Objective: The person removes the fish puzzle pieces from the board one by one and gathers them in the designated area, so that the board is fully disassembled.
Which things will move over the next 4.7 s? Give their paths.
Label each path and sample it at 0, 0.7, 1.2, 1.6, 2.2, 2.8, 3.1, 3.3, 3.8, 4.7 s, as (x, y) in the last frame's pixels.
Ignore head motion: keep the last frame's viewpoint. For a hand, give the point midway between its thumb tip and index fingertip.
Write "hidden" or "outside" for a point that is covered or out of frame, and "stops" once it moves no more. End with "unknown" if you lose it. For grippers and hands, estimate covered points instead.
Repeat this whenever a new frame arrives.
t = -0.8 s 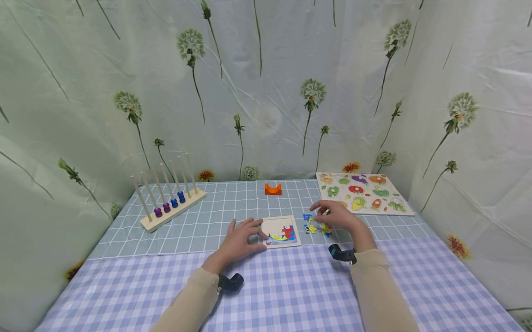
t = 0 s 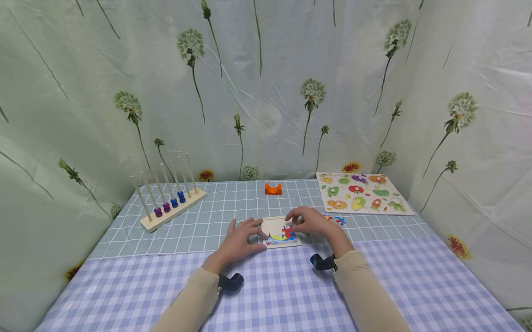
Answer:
mostly red puzzle piece: (288, 230) (287, 230) (288, 230) (288, 229) (289, 226) (305, 220) (315, 221) (324, 222) (337, 228) (341, 231)
right hand: (286, 227) (283, 233) (283, 232) (283, 230) (286, 224) (303, 217) (314, 217) (322, 219) (335, 225) (331, 220)

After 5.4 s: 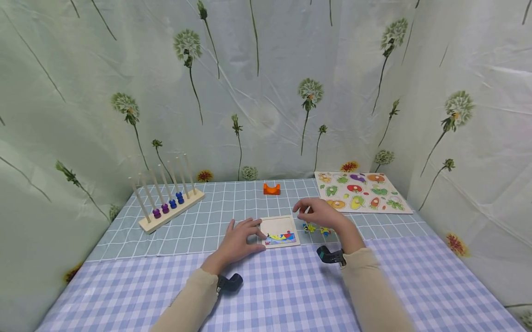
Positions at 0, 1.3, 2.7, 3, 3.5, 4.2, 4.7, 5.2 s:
blue corner puzzle piece with small red mark: (269, 240) (269, 238) (274, 231) (274, 233) (277, 235) (309, 246) (313, 248) (313, 249)
right hand: (295, 216) (267, 238) (273, 228) (274, 230) (277, 231) (305, 241) (310, 244) (310, 242)

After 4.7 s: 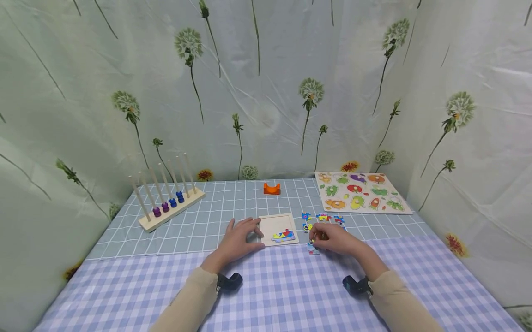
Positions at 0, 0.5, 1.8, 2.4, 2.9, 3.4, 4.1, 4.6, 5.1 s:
yellow and blue striped edge puzzle piece: (278, 236) (278, 236) (277, 236) (278, 235) (278, 234) (280, 233) (290, 233) (307, 234) (316, 235)
right hand: (310, 244) (309, 241) (273, 240) (274, 239) (274, 237) (277, 232) (289, 230) (304, 235) (315, 236)

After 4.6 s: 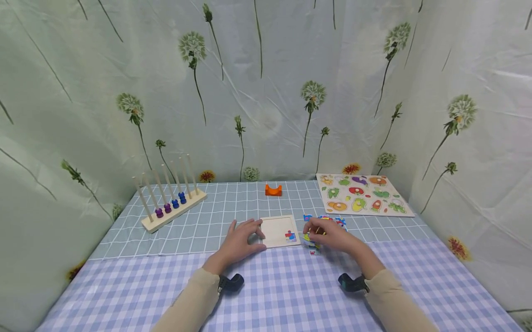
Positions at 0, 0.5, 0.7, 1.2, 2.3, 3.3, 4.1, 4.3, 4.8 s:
yellow and blue striped edge puzzle piece: (308, 236) (318, 236) (323, 238) (330, 244) stops
right hand: (305, 237) (316, 238) (320, 238) (326, 243) (318, 236) (286, 237) stops

